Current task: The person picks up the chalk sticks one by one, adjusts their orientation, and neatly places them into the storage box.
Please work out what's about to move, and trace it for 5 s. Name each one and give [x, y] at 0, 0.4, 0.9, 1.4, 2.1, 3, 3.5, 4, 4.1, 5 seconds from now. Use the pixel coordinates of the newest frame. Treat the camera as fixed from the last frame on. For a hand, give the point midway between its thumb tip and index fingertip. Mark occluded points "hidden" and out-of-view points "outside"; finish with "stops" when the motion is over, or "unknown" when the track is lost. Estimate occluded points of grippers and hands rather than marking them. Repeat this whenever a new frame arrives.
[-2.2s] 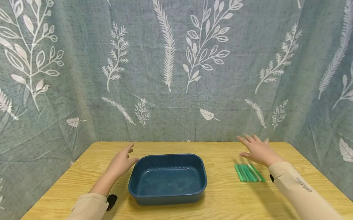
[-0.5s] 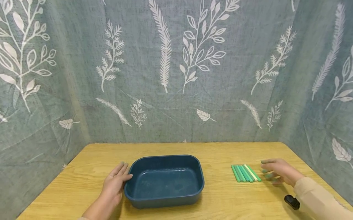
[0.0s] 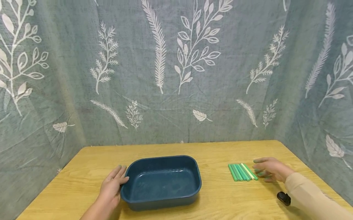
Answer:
green chalk stick: [252, 172] [252, 172] [252, 172] [252, 171] [256, 169] [256, 162] [248, 159] [239, 157] [237, 157] [217, 155]
right hand: [245, 160] [241, 162] [239, 166] [242, 167] [244, 164] [242, 157] [235, 155] [228, 153] [226, 153] [208, 150]

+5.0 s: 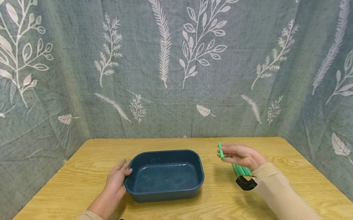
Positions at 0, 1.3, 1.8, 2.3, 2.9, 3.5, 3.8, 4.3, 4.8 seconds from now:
green chalk stick: [221, 151] [178, 152] [165, 156] [152, 166] [146, 174] [140, 179] stops
right hand: [212, 145] [170, 147] [158, 154] [146, 163] [140, 171] [144, 164] [158, 154] [178, 152] [192, 150]

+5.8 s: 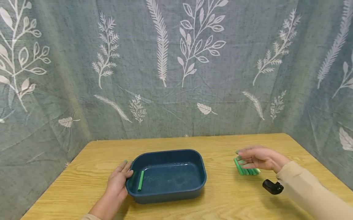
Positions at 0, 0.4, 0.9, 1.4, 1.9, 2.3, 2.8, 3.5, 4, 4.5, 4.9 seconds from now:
pale yellow chalk stick: [257, 169] [257, 169] [257, 169] [257, 169] [257, 164] [258, 164] [257, 162] [245, 154] [230, 151] [215, 149] [206, 147]
right hand: [229, 151] [242, 154] [246, 156] [244, 159] [245, 159] [246, 158] [245, 158] [236, 149] [219, 146] [205, 145] [196, 143]

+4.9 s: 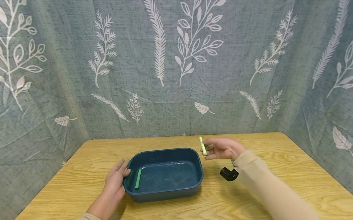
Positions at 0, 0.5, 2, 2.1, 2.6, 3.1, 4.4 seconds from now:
pale yellow chalk stick: [203, 146] [186, 144] [150, 176] [150, 175] [142, 180] stops
right hand: [194, 143] [180, 140] [144, 171] [143, 172] [141, 174] [145, 164] [185, 151]

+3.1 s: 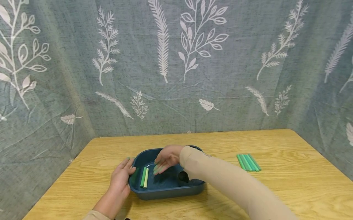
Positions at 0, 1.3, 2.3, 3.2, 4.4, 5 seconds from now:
right hand: [149, 161] [189, 149] [212, 147] [237, 150] [244, 155] [245, 155]

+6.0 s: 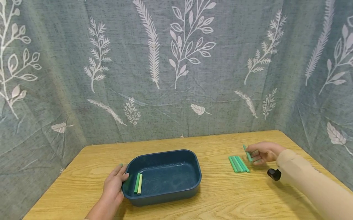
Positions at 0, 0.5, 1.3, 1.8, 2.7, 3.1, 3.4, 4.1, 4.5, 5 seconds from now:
green chalk stick: [248, 153] [240, 153] [221, 151] [208, 151] [181, 150] [165, 156] [158, 163] [149, 177] [146, 179] [143, 182]
right hand: [236, 151] [228, 149] [211, 148] [200, 149] [173, 146] [159, 152] [151, 160] [142, 173] [139, 176] [140, 173]

